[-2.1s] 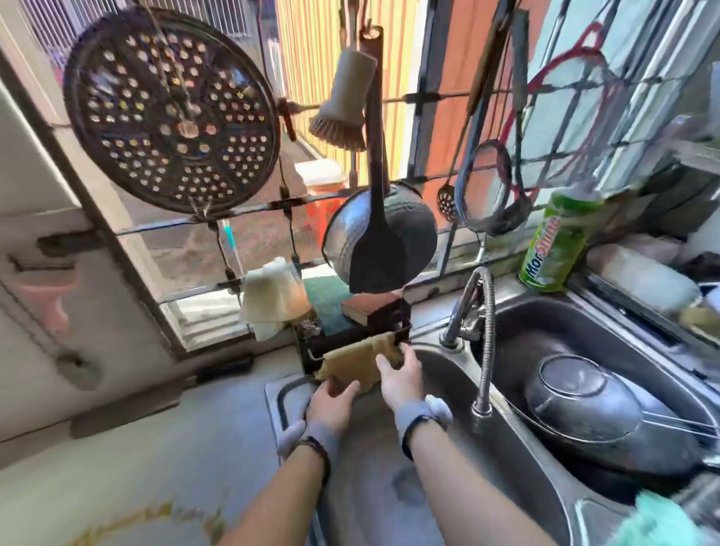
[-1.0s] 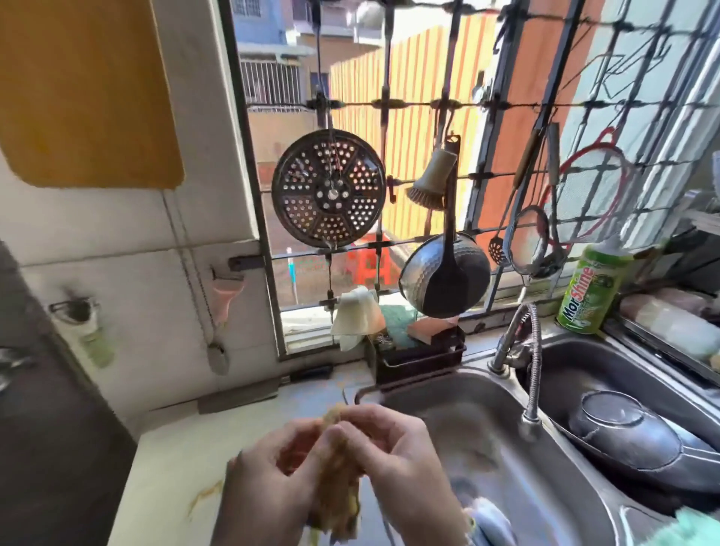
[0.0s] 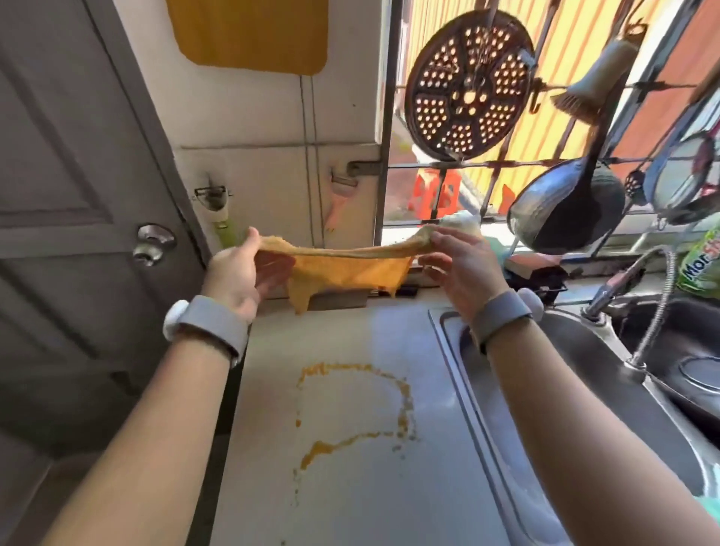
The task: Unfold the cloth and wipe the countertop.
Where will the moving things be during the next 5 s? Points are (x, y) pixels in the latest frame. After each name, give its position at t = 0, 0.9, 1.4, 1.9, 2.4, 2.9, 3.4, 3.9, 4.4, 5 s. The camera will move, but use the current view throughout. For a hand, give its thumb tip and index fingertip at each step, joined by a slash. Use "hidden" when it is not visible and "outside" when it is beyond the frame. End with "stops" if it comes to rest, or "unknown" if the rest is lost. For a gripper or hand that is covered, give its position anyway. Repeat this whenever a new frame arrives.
yellow cloth: (343, 268) (375, 364) (378, 348) (420, 512) outside (291, 432) (299, 359) outside (329, 439) (345, 397)
left hand: (256, 231)/(278, 243) (372, 347)/(357, 328) (377, 340)/(362, 320) (425, 521)/(405, 468) outside/(270, 514) (279, 416)/(267, 392) (293, 346)/(278, 329) outside (320, 410)/(306, 384) (340, 398)/(323, 371)
right hand: (431, 238)/(424, 233) (381, 340)/(386, 321) (385, 331)/(391, 313) (431, 500)/(438, 459) outside/(322, 498) (286, 413)/(297, 380) (299, 343)/(313, 322) outside/(315, 506) (331, 419)/(343, 383) (350, 387)/(360, 357)

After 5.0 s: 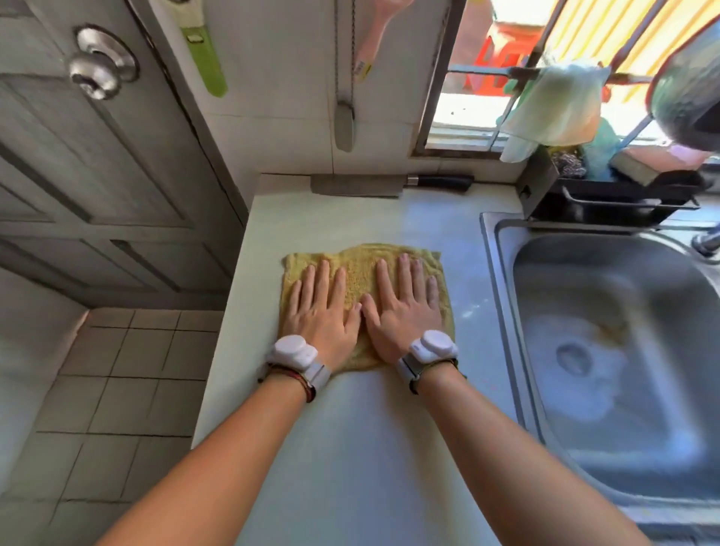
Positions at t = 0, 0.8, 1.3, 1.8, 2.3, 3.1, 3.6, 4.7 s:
yellow cloth: (361, 305) (423, 276) (432, 330) (350, 481) (321, 442) (272, 389) (435, 357) (382, 295)
left hand: (354, 306)/(337, 272) (420, 261)/(405, 235) (431, 327)/(416, 293) (335, 475)/(327, 420) (311, 434)/(297, 397) (251, 384)/(249, 341) (434, 344)/(430, 308) (372, 284)/(359, 259)
right hand: (368, 296)/(385, 261) (432, 257)/(442, 230) (444, 327)/(453, 293) (361, 466)/(392, 415) (328, 430)/(335, 386) (256, 365)/(276, 327) (444, 337)/(456, 307) (390, 272)/(411, 246)

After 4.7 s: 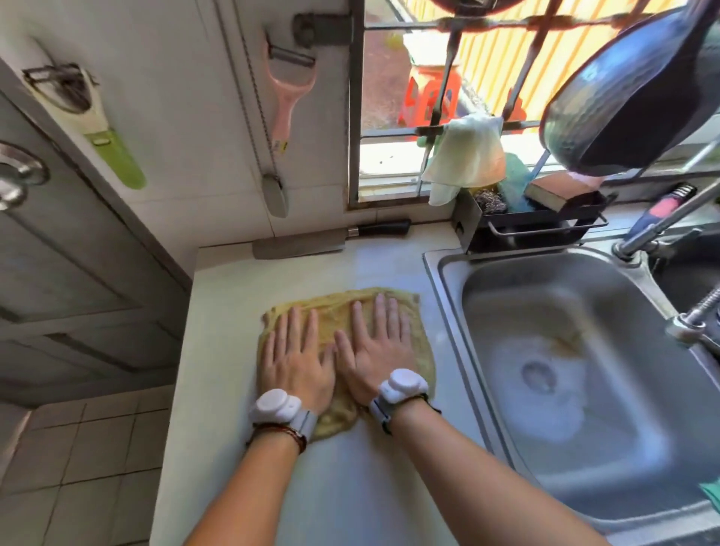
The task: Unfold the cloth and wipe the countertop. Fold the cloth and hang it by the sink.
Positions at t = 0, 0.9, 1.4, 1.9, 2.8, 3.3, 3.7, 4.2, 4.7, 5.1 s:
yellow cloth: (340, 356) (371, 314) (347, 536) (299, 371) (384, 413) (365, 377) (361, 238) (368, 483) (358, 456) (353, 446)
left hand: (328, 347)/(312, 321) (366, 300)/(339, 278) outside (284, 336)/(258, 308) (380, 386)/(354, 347) (305, 318)/(299, 317) (253, 252)/(247, 243) outside (402, 461)/(385, 425) (459, 446)/(452, 442)
right hand: (343, 333)/(361, 300) (377, 293)/(388, 266) outside/(353, 514) (299, 336)/(308, 303) (392, 387)/(405, 353) (425, 316)/(416, 307) (462, 224)/(460, 220) outside (469, 369)/(458, 349) (457, 445)/(435, 404)

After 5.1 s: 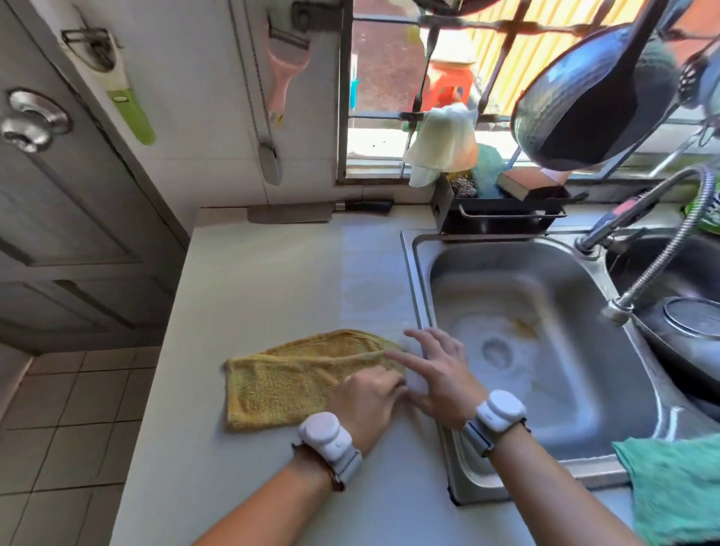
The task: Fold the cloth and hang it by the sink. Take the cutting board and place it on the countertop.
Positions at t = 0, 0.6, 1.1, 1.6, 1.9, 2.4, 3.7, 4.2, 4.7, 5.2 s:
yellow cloth: (315, 381) (472, 285) (522, 210) (535, 214) (509, 219) (508, 241) hidden (489, 236) stops
orange cutting board: hidden hidden hidden hidden hidden hidden hidden (189, 147) (282, 403) (289, 414)
left hand: (403, 386)/(400, 384) (479, 225)/(462, 226) (518, 177)/(507, 181) (534, 171)/(530, 180) (504, 223)/(503, 203) (506, 216)/(490, 222) unknown
right hand: (405, 389)/(390, 354) (516, 233)/(507, 218) (547, 196)/(541, 177) (561, 194)/(555, 181) (506, 228)/(503, 207) (512, 213)/(509, 209) outside (324, 166)/(351, 157) (349, 368)/(382, 351) (371, 370)/(391, 360)

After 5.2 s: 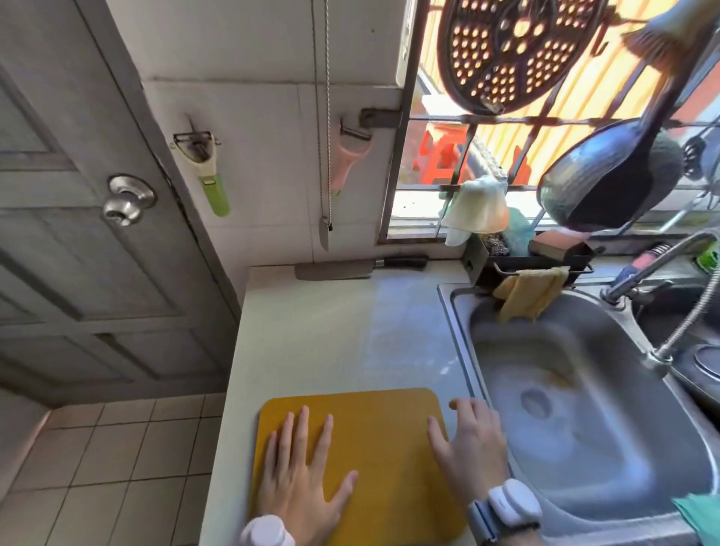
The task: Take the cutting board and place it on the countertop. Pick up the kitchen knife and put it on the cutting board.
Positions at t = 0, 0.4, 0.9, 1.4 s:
kitchen knife with black handle: (360, 268) (360, 268) (359, 291) (404, 418)
right hand: (429, 426)/(447, 415) (410, 293)/(410, 277) (384, 297)/(396, 298) (412, 472)/(428, 491)

